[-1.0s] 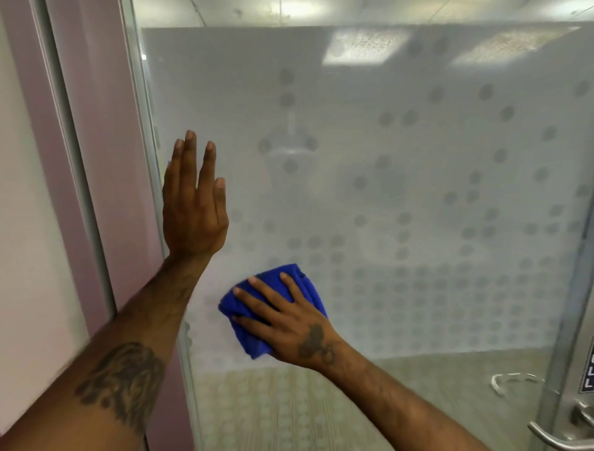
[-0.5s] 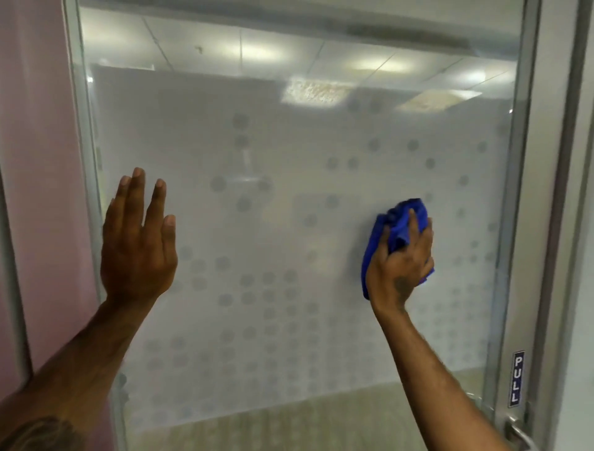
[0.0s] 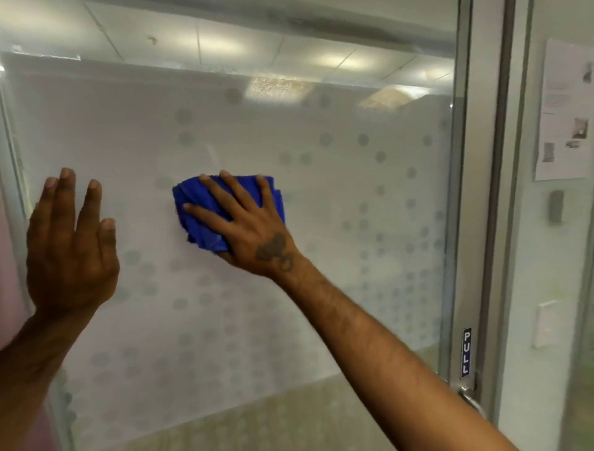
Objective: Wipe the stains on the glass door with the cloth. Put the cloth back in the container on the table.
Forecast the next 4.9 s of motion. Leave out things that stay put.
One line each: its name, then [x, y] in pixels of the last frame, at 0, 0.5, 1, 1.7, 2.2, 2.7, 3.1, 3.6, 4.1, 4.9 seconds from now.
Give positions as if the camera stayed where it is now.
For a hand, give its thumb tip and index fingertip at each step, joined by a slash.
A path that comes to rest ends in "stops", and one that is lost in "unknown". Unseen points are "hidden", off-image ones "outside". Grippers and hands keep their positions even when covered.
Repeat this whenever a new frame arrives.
blue cloth: [227, 211] [389, 272] [258, 304] [364, 307] [196, 387] outside outside outside outside hidden
left hand: [101, 224]/[81, 186] [100, 225]/[80, 188] [99, 226]/[80, 190] [100, 219]/[80, 182] [104, 243]/[97, 212] [219, 410]/[255, 425] outside outside outside unknown
right hand: [204, 235]/[197, 200] [381, 257]/[400, 245] [232, 323]/[229, 292] [367, 290]/[379, 287] [179, 391]/[186, 356] outside/[224, 438] outside/[405, 415] outside outside unknown

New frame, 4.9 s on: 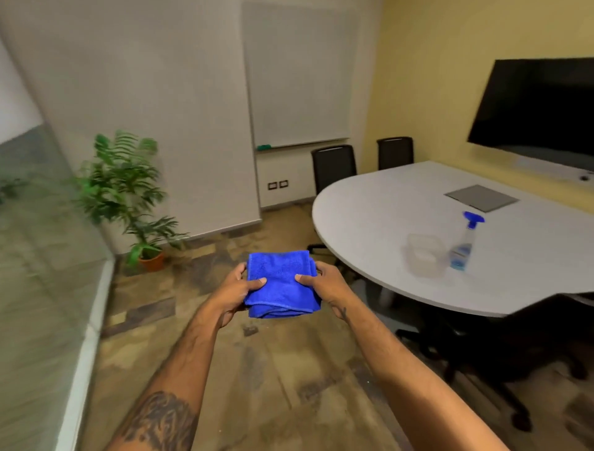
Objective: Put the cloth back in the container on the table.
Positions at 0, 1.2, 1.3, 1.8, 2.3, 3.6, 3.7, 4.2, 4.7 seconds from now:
blue cloth: [282, 284] [450, 228] [449, 226] [443, 226] [439, 239] [432, 258] stops
spray bottle with blue trigger: [464, 244] [464, 244] [464, 244] [464, 244] [464, 244] [464, 244] [464, 244] [467, 242] [471, 217]
left hand: [267, 281]/[262, 265] [436, 231]/[428, 220] [436, 228]/[428, 216] [430, 226]/[424, 216] [430, 241]/[421, 234] [430, 247]/[420, 240] [430, 246]/[420, 237] [438, 248]/[421, 245] [438, 249]/[421, 246]
right hand: [295, 276]/[297, 269] [460, 226]/[461, 224] [459, 223]/[461, 223] [452, 222]/[456, 224] [446, 239]/[449, 238] [453, 243]/[455, 246] [465, 240]/[468, 243] [467, 235]/[476, 233] [472, 209]/[478, 207]

